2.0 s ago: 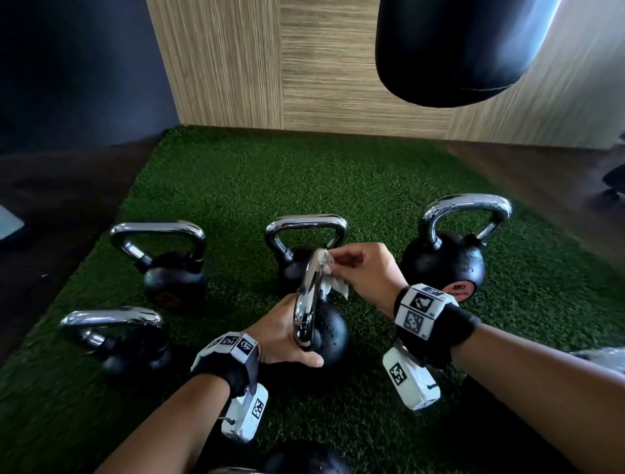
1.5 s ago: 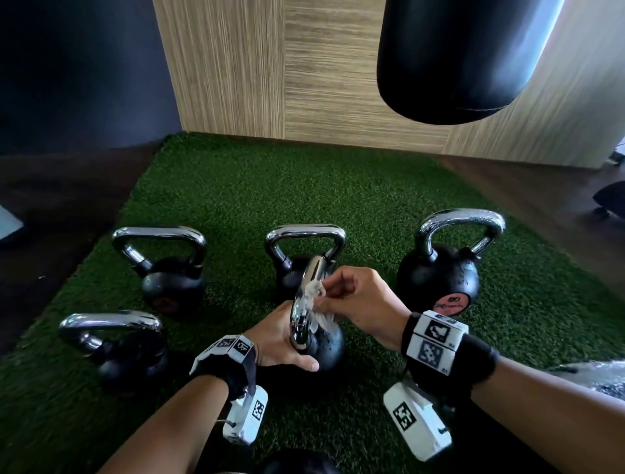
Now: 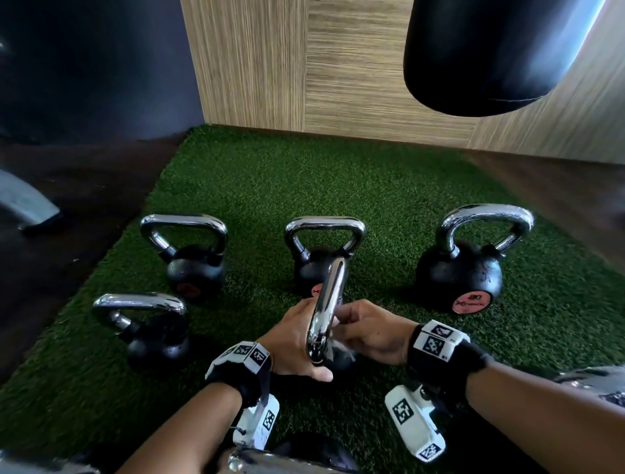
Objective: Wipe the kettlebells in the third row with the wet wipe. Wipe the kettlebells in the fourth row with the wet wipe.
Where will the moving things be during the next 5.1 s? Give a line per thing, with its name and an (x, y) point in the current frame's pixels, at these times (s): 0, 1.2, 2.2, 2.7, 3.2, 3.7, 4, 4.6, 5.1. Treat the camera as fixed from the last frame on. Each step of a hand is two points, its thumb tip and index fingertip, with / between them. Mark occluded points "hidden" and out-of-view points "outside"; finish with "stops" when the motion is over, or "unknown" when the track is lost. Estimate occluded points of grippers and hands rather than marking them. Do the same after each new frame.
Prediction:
white wet wipe: (338, 348) (323, 283) (371, 301) (385, 322) (384, 366) outside outside outside outside
medium black kettlebell with chrome handle: (308, 457) (308, 457) (308, 457) (308, 457) (308, 457) (308, 457) outside outside outside
left hand: (330, 378)/(333, 324) (333, 374)/(326, 299) (332, 344)/(335, 301) (296, 307)/(346, 276) (242, 359)/(287, 340) outside/(293, 431) outside/(297, 429) outside/(290, 437) outside/(290, 435)
right hand: (323, 336)/(312, 328) (344, 282)/(344, 283) (350, 279)/(333, 278) (380, 303)/(385, 304) (380, 343)/(370, 349) outside/(386, 456) outside/(380, 449) (385, 473)/(363, 459) outside

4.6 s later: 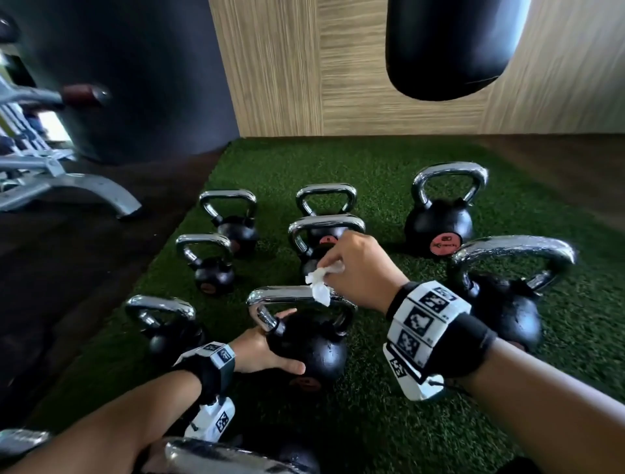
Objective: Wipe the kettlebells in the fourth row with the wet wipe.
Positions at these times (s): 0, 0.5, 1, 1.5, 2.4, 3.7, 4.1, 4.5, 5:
white wet wipe: (321, 282) (301, 294) (312, 296) (346, 292) (367, 315) (302, 288) (262, 288) (246, 306) (265, 337)
left hand: (304, 370)/(296, 310) (300, 369)/(296, 309) (300, 368)/(297, 311) (301, 368)/(298, 311) (253, 324)/(260, 313) (300, 287)/(302, 284) (261, 285)/(262, 277) (243, 302)/(248, 290) (262, 331)/(264, 321)
right hand: (328, 271)/(318, 269) (306, 291)/(304, 287) (324, 289)/(326, 294) (349, 294)/(349, 300) (379, 321)/(372, 318) (322, 329)/(331, 324) (323, 326)/(335, 327) (325, 325)/(339, 317) (322, 335)/(331, 319)

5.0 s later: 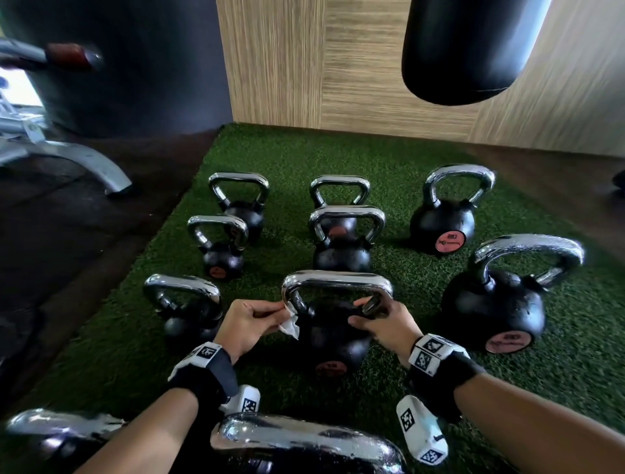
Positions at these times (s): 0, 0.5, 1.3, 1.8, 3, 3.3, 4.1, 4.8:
white wet wipe: (290, 323) (322, 293) (336, 275) (346, 261) (323, 343) (320, 343) (362, 247) (362, 278)
medium black kettlebell with chrome handle: (335, 324) (345, 319) (345, 319) (342, 318) (344, 318) (346, 317) (357, 315) (360, 312)
left hand: (287, 317)/(290, 307) (326, 287)/(321, 279) (346, 275)/(351, 277) (343, 267)/(350, 254) (321, 342)/(327, 332) (324, 334)/(327, 327) (335, 224)/(345, 244) (356, 361)/(356, 298)
right hand: (347, 322)/(356, 307) (366, 359)/(365, 346) (342, 313)/(362, 301) (344, 314)/(362, 300) (344, 314)/(362, 301) (350, 311)/(363, 301) (356, 249)/(360, 235) (360, 277)/(361, 273)

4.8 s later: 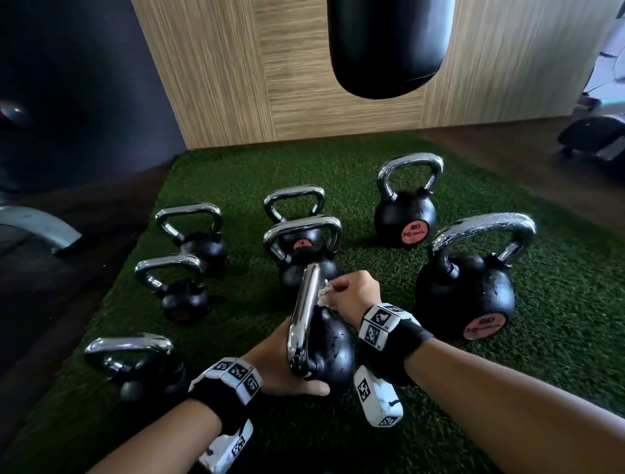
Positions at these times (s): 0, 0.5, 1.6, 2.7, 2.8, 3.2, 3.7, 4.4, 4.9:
white wet wipe: (325, 293) (316, 267) (304, 342) (306, 330) (310, 324) (317, 307) (327, 287) (331, 281) (330, 274)
medium black kettlebell with chrome handle: (318, 337) (315, 329) (306, 321) (309, 339) (309, 340) (312, 340) (316, 338) (319, 337) (313, 345)
left hand: (330, 387)/(323, 316) (323, 377)/(320, 314) (319, 373)/(325, 348) (319, 387)/(330, 324) (320, 386)/(337, 317) (319, 386)/(326, 316) (319, 383)/(322, 320) (319, 386)/(323, 322) (320, 367)/(304, 297)
right hand: (323, 293)/(324, 288) (325, 272)/(310, 261) (306, 350)/(309, 339) (298, 344)/(292, 339) (301, 337)/(294, 332) (305, 320)/(302, 312) (314, 301)/(327, 297) (325, 290)/(324, 296) (331, 288)/(336, 274)

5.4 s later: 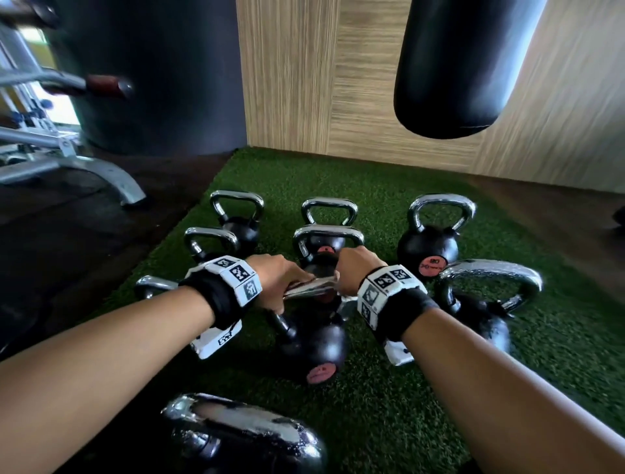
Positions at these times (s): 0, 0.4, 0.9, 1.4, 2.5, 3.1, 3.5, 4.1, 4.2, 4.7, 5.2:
white wet wipe: (331, 281) (323, 288) (310, 299) (249, 373) (230, 426) (290, 443) (326, 454) outside outside outside (237, 418)
large black kettlebell with chrome handle: (241, 445) (241, 445) (241, 445) (241, 445) (249, 467) (246, 470) (251, 463) (246, 473) outside outside outside
left hand: (283, 312)/(317, 279) (284, 293)/(316, 277) (194, 295)/(229, 281) outside/(218, 410) (237, 430)/(240, 416) (232, 435)/(239, 414) (236, 427)/(239, 417) (223, 464)/(216, 450) outside outside (224, 414)/(229, 376)
right hand: (333, 277)/(339, 270) (345, 290)/(344, 283) (305, 304)/(318, 304) (236, 386)/(233, 374) (233, 421)/(214, 411) (303, 441)/(296, 442) (325, 464)/(332, 440) outside outside outside outside/(296, 431)

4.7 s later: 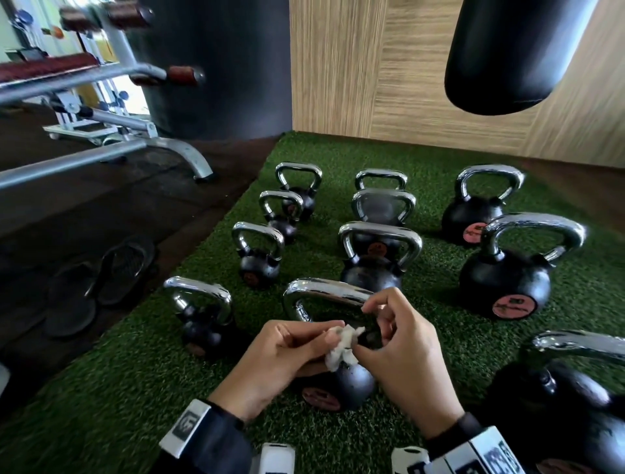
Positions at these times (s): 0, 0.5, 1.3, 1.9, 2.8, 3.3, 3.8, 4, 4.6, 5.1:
white wet wipe: (343, 347) (350, 280) (299, 283) (285, 312) (346, 292) (348, 275) (353, 275) (350, 292) (336, 358) (330, 365)
large black kettlebell with chrome handle: (335, 366) (337, 349) (336, 344) (336, 344) (351, 349) (350, 348) (351, 348) (350, 348) (353, 348) (354, 352)
left hand: (334, 335)/(344, 322) (342, 277)/(343, 256) (282, 280)/(292, 267) (286, 318)/(293, 306) (344, 298)/(349, 294) (346, 283)/(353, 273) (348, 278)/(351, 275) (347, 292)/(348, 288) (333, 365)/(339, 350) (329, 363)/(334, 351)
right hand: (348, 342)/(367, 317) (351, 351)/(374, 317) (355, 348)/(362, 336) (351, 353)/(364, 336) (351, 341)/(367, 306) (351, 342)/(369, 311) (351, 342)/(369, 313) (349, 340)/(369, 312) (350, 341)/(369, 313) (361, 339)/(363, 314)

